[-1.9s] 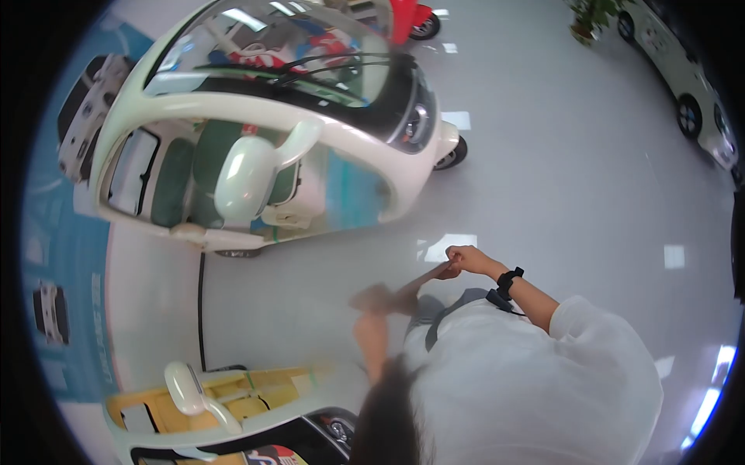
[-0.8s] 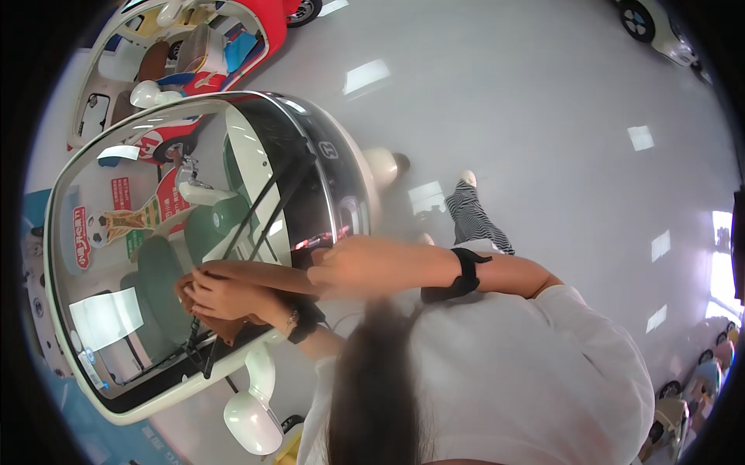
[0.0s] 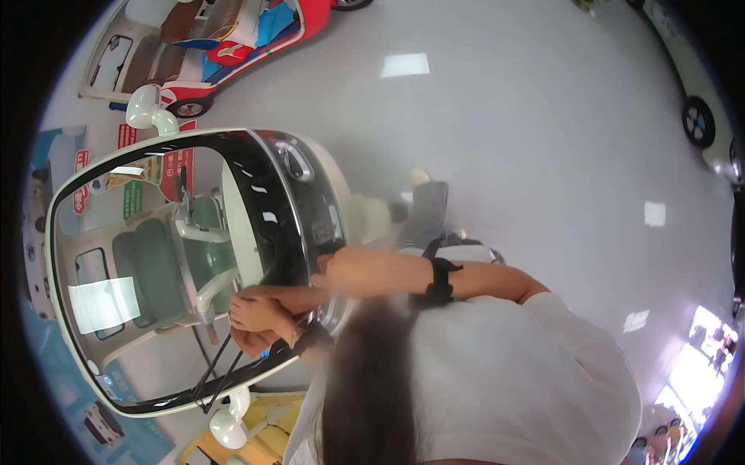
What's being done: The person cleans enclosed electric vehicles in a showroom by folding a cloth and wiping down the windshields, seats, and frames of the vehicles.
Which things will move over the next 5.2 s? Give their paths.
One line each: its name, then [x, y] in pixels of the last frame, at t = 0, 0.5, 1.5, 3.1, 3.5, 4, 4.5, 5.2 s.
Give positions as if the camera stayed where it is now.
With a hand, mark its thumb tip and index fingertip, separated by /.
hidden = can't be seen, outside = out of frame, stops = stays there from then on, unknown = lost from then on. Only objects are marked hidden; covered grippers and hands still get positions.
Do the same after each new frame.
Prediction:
brown cleaning cloth: [277, 305] [261, 233] [200, 83] [176, 231] [247, 240] [300, 162] [204, 164] [201, 173]
left hand: [244, 294]/[243, 299] [235, 255]/[236, 261] [211, 107]/[207, 114] [219, 212]/[197, 230] [306, 178]/[285, 200] [346, 162]/[337, 170] [204, 220]/[192, 216] [196, 211]/[191, 217]
right hand: [335, 293]/[325, 279] [289, 184]/[282, 172] [193, 71]/[184, 65] [165, 288]/[153, 304] [245, 258]/[244, 269] [285, 154]/[275, 174] [195, 127]/[188, 133] [190, 151]/[185, 148]

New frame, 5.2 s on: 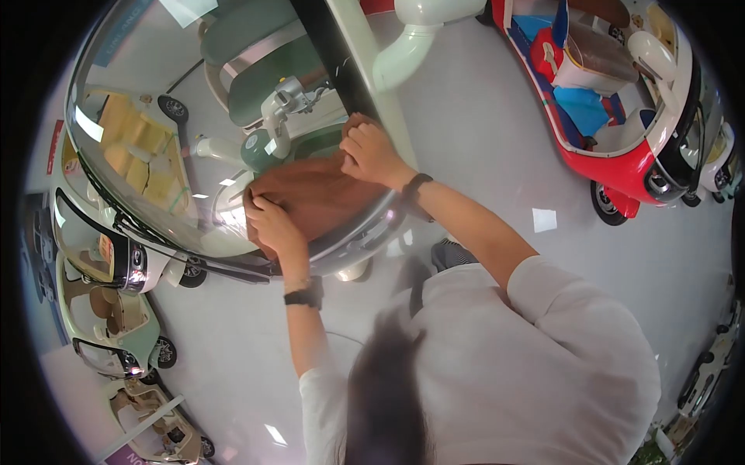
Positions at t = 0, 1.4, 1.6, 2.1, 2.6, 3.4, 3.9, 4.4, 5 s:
brown cleaning cloth: [312, 195] [476, 287] [507, 290] [583, 288] [649, 259] [718, 191] [720, 185] [710, 198] [718, 206]
left hand: [266, 200]/[256, 196] [454, 273]/[456, 268] [498, 276]/[498, 273] [581, 269]/[583, 268] [651, 225]/[653, 227] [720, 174]/[722, 164] [719, 174]/[720, 165] [712, 193]/[712, 186] [717, 203]/[717, 199]
right hand: [346, 155]/[347, 148] [499, 308]/[499, 308] [519, 305]/[519, 305] [575, 313]/[576, 313] [638, 293]/[638, 293] [707, 221]/[706, 220] [711, 213]/[710, 212] [706, 218]/[704, 218] [719, 216]/[717, 215]

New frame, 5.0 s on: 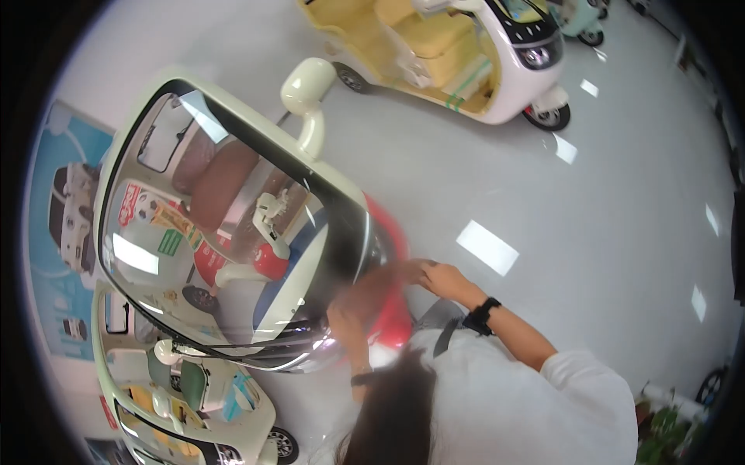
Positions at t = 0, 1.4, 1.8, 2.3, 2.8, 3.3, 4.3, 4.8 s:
brown cleaning cloth: [375, 291] [221, 153] [209, 222] [275, 301] [340, 262] [266, 215] [376, 263] [450, 165]
left hand: [344, 311]/[341, 303] [241, 216]/[224, 200] [267, 270]/[242, 263] [343, 307]/[325, 310] [362, 314]/[360, 307] [243, 247]/[236, 252] [360, 272]/[357, 268] [428, 167]/[421, 167]
right hand: [423, 277]/[424, 273] [195, 147]/[177, 127] [184, 245]/[159, 239] [269, 327]/[246, 333] [335, 256]/[313, 264] [283, 172]/[271, 162] [411, 238]/[409, 232] [486, 175]/[485, 172]

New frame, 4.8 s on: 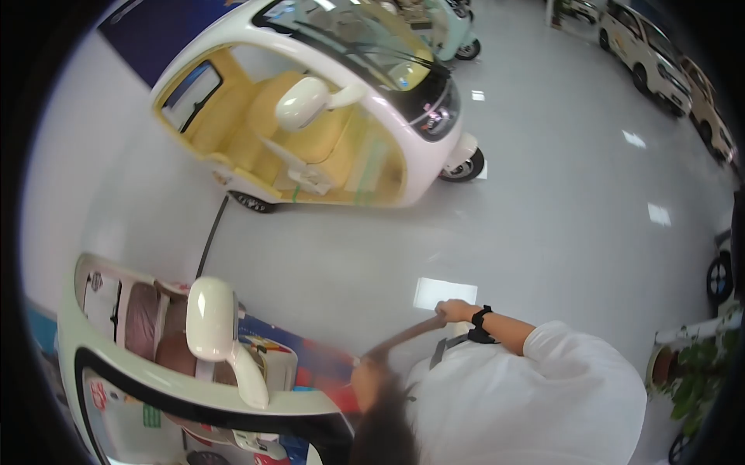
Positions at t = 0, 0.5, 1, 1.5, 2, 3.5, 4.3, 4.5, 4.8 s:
brown cleaning cloth: [403, 336] [406, 242] [365, 103] [373, 46] [404, 44] [447, 47] [431, 24] [411, 0] outside
left hand: [384, 362]/[376, 361] [380, 239]/[377, 242] [348, 90]/[339, 90] [369, 29]/[351, 34] [410, 38]/[396, 33] [436, 45]/[432, 48] [429, 27]/[426, 28] [417, 12]/[415, 10] [405, 3]/outside
right hand: [443, 319]/[439, 314] [447, 256]/[448, 252] [400, 136]/[404, 135] [404, 66]/[405, 67] [434, 67]/[435, 66] [464, 49]/[463, 51] [426, 18]/[425, 18] outside outside

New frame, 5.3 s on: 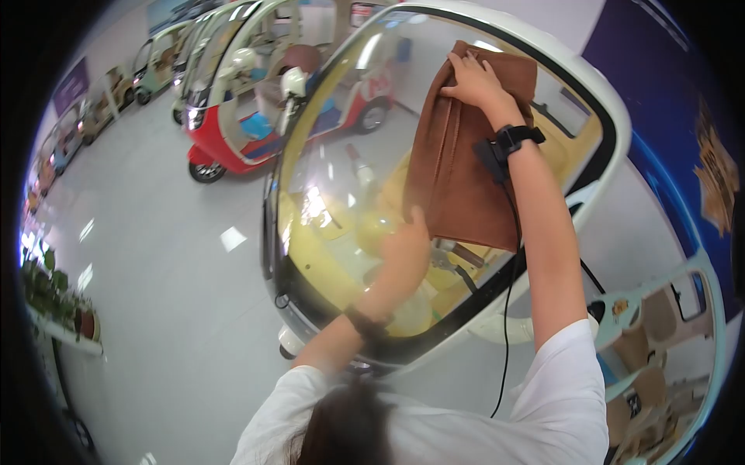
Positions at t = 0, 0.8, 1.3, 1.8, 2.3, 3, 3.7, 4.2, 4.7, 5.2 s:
brown cleaning cloth: [466, 151] [311, 259] [330, 314] [366, 383] outside outside outside hidden hidden hidden
left hand: [414, 234]/[409, 213] [313, 339]/[299, 324] [303, 354]/[301, 345] [312, 374]/[317, 368] outside unknown
right hand: [442, 92]/[449, 57] [281, 227]/[279, 202] [308, 306]/[304, 282] [397, 411]/[410, 399] outside outside outside outside unknown

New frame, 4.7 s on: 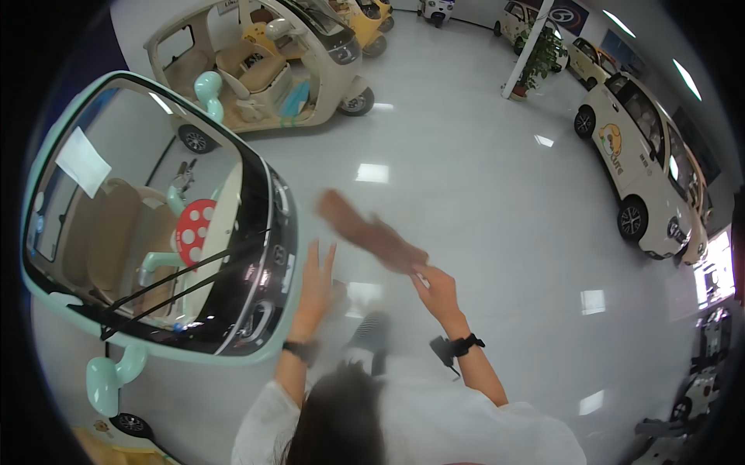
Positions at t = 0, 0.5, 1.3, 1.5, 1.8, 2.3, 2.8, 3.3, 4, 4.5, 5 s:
brown cleaning cloth: [372, 235] [416, 137] [311, 132] [290, 112] [248, 83] [163, 74] [119, 121] [148, 208] [190, 219] [298, 154] [412, 105]
left hand: [340, 279]/[333, 241] [415, 148]/[410, 119] [306, 172]/[296, 171] [279, 142]/[275, 144] [244, 109]/[238, 105] [166, 86]/[161, 72] [139, 149]/[121, 137] [194, 215]/[170, 219] [249, 225]/[231, 234] [316, 173]/[308, 168] [389, 92]/[391, 93]
right hand: [414, 275]/[416, 267] [463, 140]/[464, 132] [322, 102]/[319, 104] [294, 88]/[291, 89] [249, 55]/[245, 54] [144, 76]/[133, 62] [97, 134]/[78, 121] [132, 234]/[102, 237] [189, 229]/[162, 232] [295, 146]/[282, 141] [437, 118]/[437, 118]

